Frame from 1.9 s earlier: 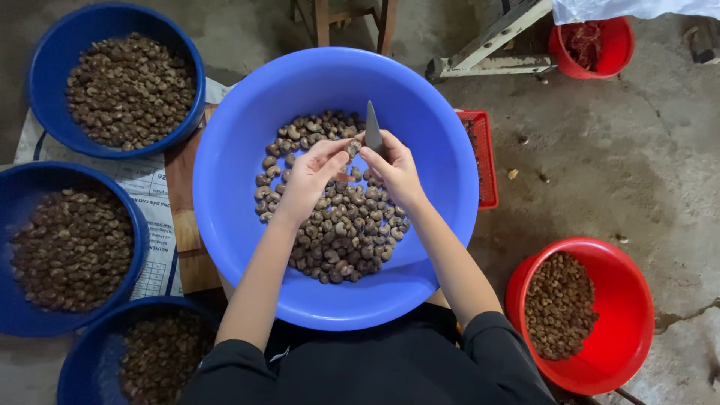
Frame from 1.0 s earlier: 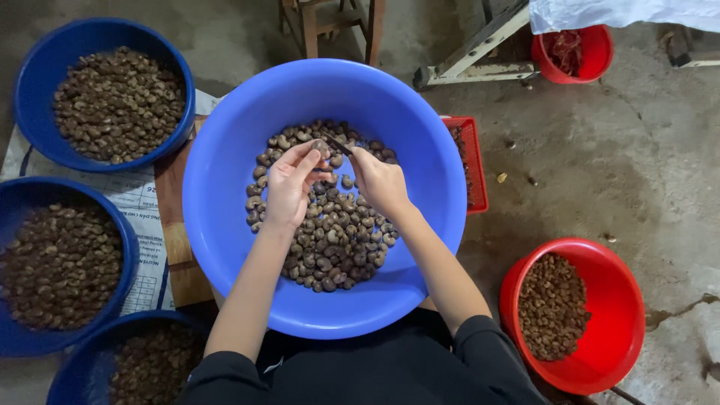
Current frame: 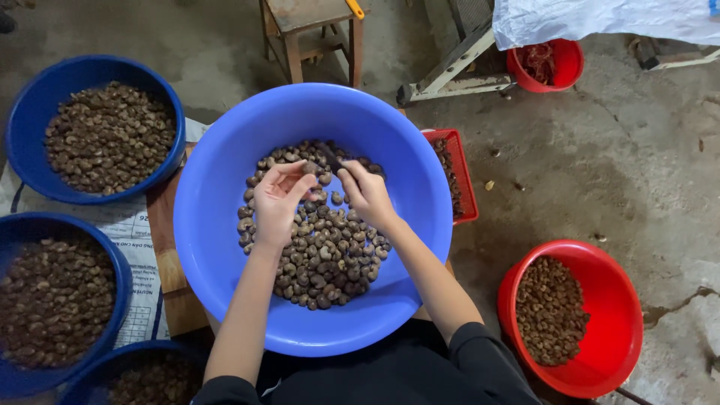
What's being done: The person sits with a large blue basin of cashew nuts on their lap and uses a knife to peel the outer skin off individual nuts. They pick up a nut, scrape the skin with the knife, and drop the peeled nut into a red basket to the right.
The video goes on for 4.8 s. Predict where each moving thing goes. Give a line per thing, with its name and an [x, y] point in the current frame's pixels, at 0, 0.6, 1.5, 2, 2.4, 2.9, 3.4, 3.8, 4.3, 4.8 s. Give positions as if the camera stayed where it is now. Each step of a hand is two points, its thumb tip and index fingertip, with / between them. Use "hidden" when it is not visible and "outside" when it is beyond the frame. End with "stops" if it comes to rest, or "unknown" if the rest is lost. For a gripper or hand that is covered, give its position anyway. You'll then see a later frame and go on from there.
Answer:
dark-bladed knife: [333, 161] [344, 165] [324, 168] [341, 159] [410, 154] [523, 171] [421, 112] [410, 123] [392, 132] [343, 151]
cashew nut: [309, 166] [330, 174] [306, 165] [330, 177] hidden hidden hidden hidden hidden hidden
cashew nut: hidden hidden hidden hidden hidden hidden hidden hidden [361, 160] [327, 165]
left hand: [315, 177]/[307, 163] [325, 180]/[329, 166] [305, 170]/[302, 164] [332, 184]/[326, 175] [313, 177]/[317, 194] [295, 167]/[274, 153] [373, 195]/[371, 191] [364, 161]/[364, 163] [368, 163]/[366, 159] [326, 169]/[323, 160]
right hand: [343, 173]/[337, 170] [327, 179]/[332, 164] [336, 182]/[333, 173] [333, 173]/[329, 163] [387, 164]/[394, 156] [508, 168]/[513, 164] [405, 122]/[407, 118] [400, 127]/[404, 124] [381, 136]/[384, 132] [346, 167]/[344, 163]

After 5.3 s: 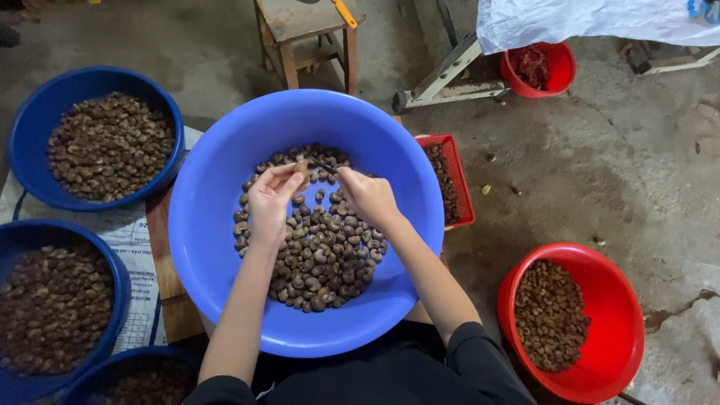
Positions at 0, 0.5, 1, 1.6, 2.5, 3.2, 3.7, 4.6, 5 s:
cashew nut: [302, 168] [327, 181] [324, 178] [290, 168] [324, 179] [310, 175] [312, 175] [318, 194] [328, 181]
left hand: [305, 175]/[299, 166] [328, 189]/[326, 177] [319, 185]/[320, 177] [291, 175]/[286, 167] [327, 190]/[322, 169] [312, 181]/[310, 169] [310, 180]/[310, 172] [313, 182]/[319, 184] [320, 188]/[326, 174]
right hand: [341, 183]/[337, 176] [331, 181]/[331, 175] [331, 180]/[331, 174] [338, 185]/[331, 176] [333, 180]/[330, 174] [336, 184]/[333, 177] [340, 185]/[336, 178] [320, 199]/[326, 183] [323, 190]/[327, 177]

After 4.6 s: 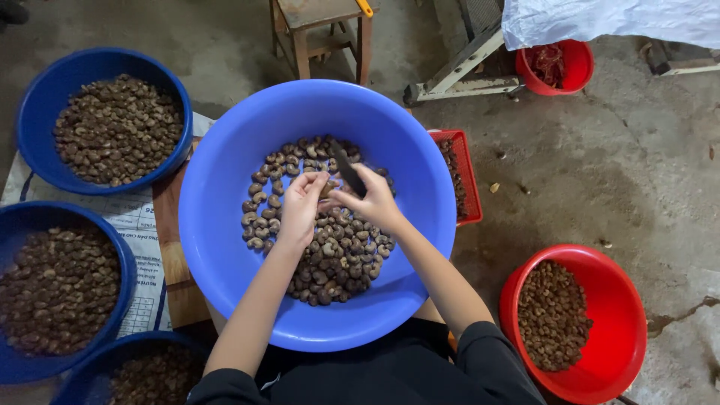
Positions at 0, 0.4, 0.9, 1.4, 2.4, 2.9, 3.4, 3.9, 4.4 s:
dark-bladed knife: [349, 172] [351, 167] [346, 159] [354, 157] [443, 133] [388, 148] [353, 166] [335, 175] [339, 175]
cashew nut: [328, 187] [340, 174] [327, 167] [328, 166] hidden hidden hidden hidden hidden
cashew nut: hidden hidden hidden hidden hidden hidden [343, 181] [316, 171] [323, 173]
left hand: [324, 174]/[330, 176] [331, 181]/[338, 167] [328, 176]/[332, 166] [328, 177]/[331, 164] [332, 223]/[343, 219] [373, 210]/[371, 214] [344, 186]/[339, 176] [320, 177]/[313, 168] [323, 179]/[318, 169]
right hand: [331, 192]/[338, 176] [335, 184]/[339, 170] [358, 171]/[351, 164] [360, 169]/[356, 160] [424, 139]/[429, 133] [379, 157]/[386, 147] [348, 176]/[348, 170] [352, 188]/[347, 179] [355, 188]/[350, 177]

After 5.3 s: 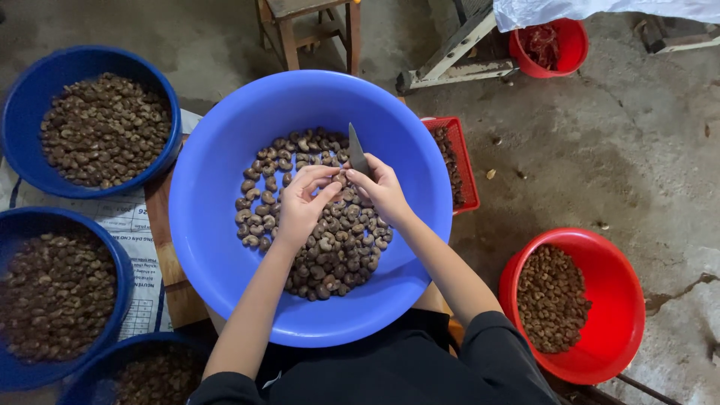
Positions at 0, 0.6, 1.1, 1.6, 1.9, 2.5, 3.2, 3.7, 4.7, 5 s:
dark-bladed knife: [358, 154] [355, 165] [345, 168] [347, 167] [350, 161] [357, 164] [341, 165] [358, 159] [424, 107] [392, 119]
cashew nut: [341, 178] [337, 176] [316, 161] [323, 166] [326, 166] [341, 175] [312, 166] [347, 179] hidden hidden
left hand: [337, 183]/[338, 171] [340, 182]/[342, 173] [321, 171]/[320, 166] [325, 177]/[319, 166] [326, 179]/[320, 166] [339, 184]/[342, 175] [315, 174]/[309, 165] [345, 190]/[345, 176] [354, 148]/[354, 148] [351, 143]/[350, 145]
right hand: [348, 171]/[346, 168] [344, 172]/[344, 164] [352, 177]/[348, 171] [354, 179]/[354, 174] [357, 174]/[354, 168] [344, 178]/[345, 173] [354, 179]/[348, 170] [347, 181]/[346, 167] [409, 117]/[411, 112] [378, 125]/[381, 121]

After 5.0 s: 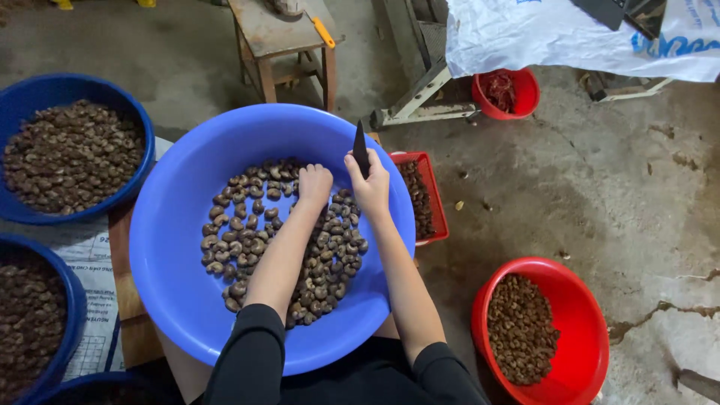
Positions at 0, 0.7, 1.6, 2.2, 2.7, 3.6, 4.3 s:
dark-bladed knife: [360, 151] [305, 181] [291, 189] [299, 184] [309, 180] [295, 189] [309, 185]
cashew nut: hidden [292, 193] [270, 187] [274, 184] [300, 200] [277, 185] [297, 200]
left hand: [325, 173]/[325, 175] [293, 199]/[290, 193] [271, 193]/[271, 185] [273, 191]/[271, 181] [297, 206]/[297, 195] [277, 195]/[276, 189] [300, 207]/[295, 196]
right hand: [347, 156]/[350, 152] [301, 190]/[301, 185] [306, 200]/[301, 192] [311, 198]/[306, 188] [303, 194]/[300, 189] [307, 201]/[304, 193] [299, 197]/[299, 188]

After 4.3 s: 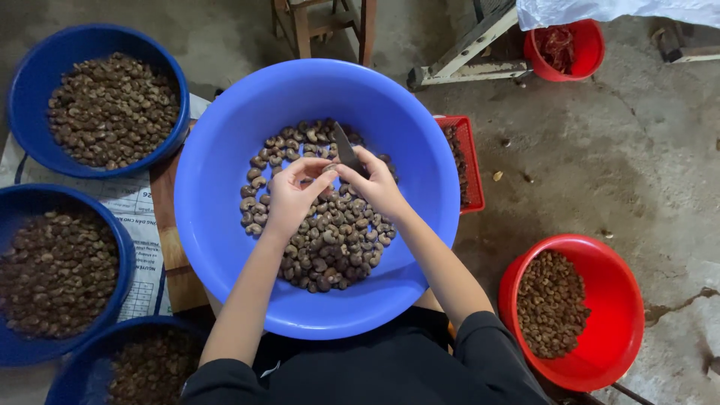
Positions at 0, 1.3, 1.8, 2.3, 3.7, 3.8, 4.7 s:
dark-bladed knife: [347, 152] [341, 158] [429, 139] [523, 155] [392, 148] [390, 149] [395, 142]
left hand: [337, 175]/[331, 163] [327, 174]/[322, 188] [304, 166]/[306, 197] [262, 157]/[273, 157] [349, 215]/[335, 210] [365, 269]/[348, 275] [370, 186]/[372, 186]
right hand: [335, 165]/[335, 155] [349, 166]/[346, 161] [408, 142]/[413, 143] [508, 155]/[515, 168] [375, 140]/[388, 154] [373, 140]/[385, 155] [382, 135]/[392, 151]

